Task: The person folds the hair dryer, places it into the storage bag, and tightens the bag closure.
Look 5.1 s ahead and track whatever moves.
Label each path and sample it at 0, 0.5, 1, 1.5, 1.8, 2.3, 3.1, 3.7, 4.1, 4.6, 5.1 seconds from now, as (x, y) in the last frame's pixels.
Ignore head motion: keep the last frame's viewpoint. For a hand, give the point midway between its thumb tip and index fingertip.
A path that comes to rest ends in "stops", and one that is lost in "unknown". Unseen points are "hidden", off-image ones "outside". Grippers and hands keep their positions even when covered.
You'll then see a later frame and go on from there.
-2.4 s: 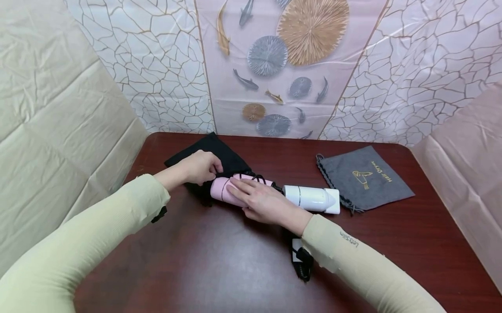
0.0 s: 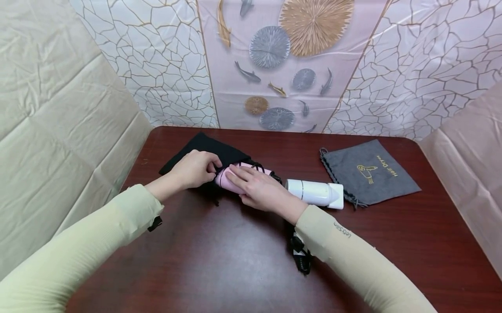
pink hair dryer: (239, 180) (235, 184) (235, 186) (235, 187) (235, 186) (232, 184) (228, 179) stops
black drawstring bag: (205, 157) (205, 159) (205, 160) (205, 162) (205, 162) (203, 163) (208, 167) (208, 168) (209, 169) (208, 169) (203, 163)
left hand: (222, 170) (222, 171) (227, 172) (233, 171) (231, 169) (231, 168) (231, 164) (223, 164) stops
right hand: (240, 184) (236, 189) (236, 195) (243, 199) (244, 195) (241, 191) (234, 183) (234, 193) (246, 189) (240, 188) (236, 183)

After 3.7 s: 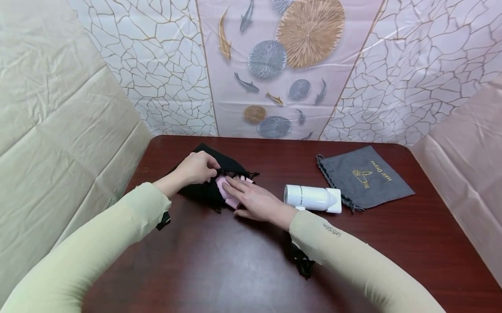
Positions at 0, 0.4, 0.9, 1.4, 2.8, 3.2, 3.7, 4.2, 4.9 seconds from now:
black drawstring bag: (209, 174) (210, 175) (209, 175) (204, 169) (198, 165) stops
left hand: (223, 170) (223, 169) (225, 171) (226, 171) (220, 183) (219, 183) (220, 184) (218, 186) (215, 186)
right hand: (235, 198) (246, 194) (241, 193) (236, 188) (235, 181) (240, 180) (238, 179) (236, 181) (244, 181)

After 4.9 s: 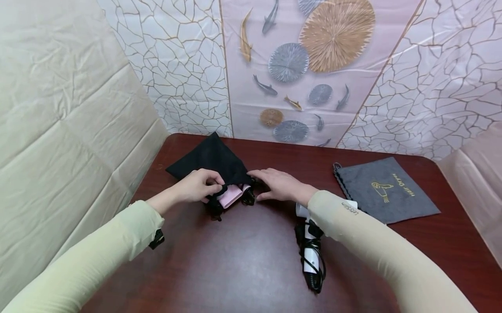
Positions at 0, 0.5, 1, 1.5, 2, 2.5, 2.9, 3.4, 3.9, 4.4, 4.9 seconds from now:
pink hair dryer: (231, 192) (229, 193) (226, 197) (224, 195) (224, 203) hidden hidden hidden hidden hidden (216, 173)
black drawstring bag: (212, 164) (211, 165) (211, 165) (214, 167) (213, 170) (212, 171) (213, 170) (212, 174) (213, 175) (217, 169) (217, 174)
left hand: (228, 188) (227, 190) (227, 193) (224, 188) (221, 203) (213, 208) (210, 196) (206, 206) (200, 204) (189, 176) (187, 172)
right hand: (257, 185) (254, 190) (254, 195) (253, 198) (253, 199) (251, 198) (248, 193) (253, 190) (257, 188) (258, 166) (260, 166)

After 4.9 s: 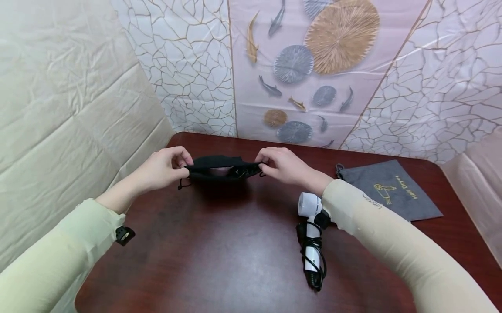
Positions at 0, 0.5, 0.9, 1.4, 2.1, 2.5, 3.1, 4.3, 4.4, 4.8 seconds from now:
pink hair dryer: (221, 170) (225, 166) (227, 163) (230, 167) (229, 173) (228, 182) (232, 161) hidden hidden hidden
black drawstring bag: (222, 171) (224, 172) (224, 173) (225, 174) (224, 176) (225, 183) (224, 173) (256, 159) stops
left hand: (193, 169) (195, 162) (193, 161) (196, 155) (195, 165) (179, 168) (161, 153) (161, 111) (162, 117) (167, 144)
right hand: (263, 165) (267, 158) (265, 156) (268, 167) (275, 174) (288, 170) (315, 154) (370, 140) (368, 148) (350, 167)

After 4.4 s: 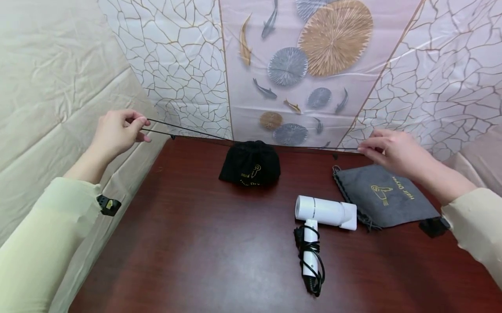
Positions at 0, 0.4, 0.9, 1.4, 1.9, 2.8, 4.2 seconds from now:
black drawstring bag: (250, 164) (251, 165) (252, 186) (249, 194) (249, 186) stops
left hand: (154, 122) (160, 149) (157, 173) (172, 175) (193, 157) (226, 169) (255, 192)
right hand: (363, 150) (346, 170) (342, 182) (318, 175) (303, 162) (294, 172) (341, 214)

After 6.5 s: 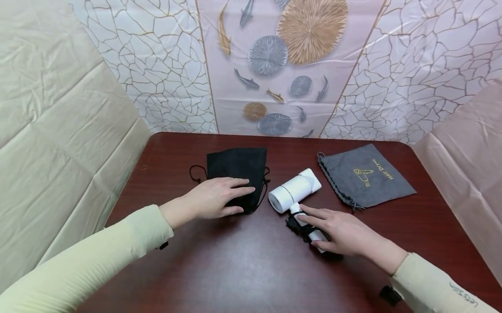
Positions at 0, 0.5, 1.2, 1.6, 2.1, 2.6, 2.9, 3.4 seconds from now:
white hair dryer: (296, 210) (298, 210) (300, 211) (301, 213) (300, 217) (302, 217) (301, 217) (306, 226)
left hand: (253, 199) (257, 201) (255, 203) (256, 207) (267, 215) (289, 213) (290, 214) (296, 231)
right hand: (309, 228) (308, 220) (316, 215) (320, 214) (318, 213) (331, 206) (334, 203) (332, 200)

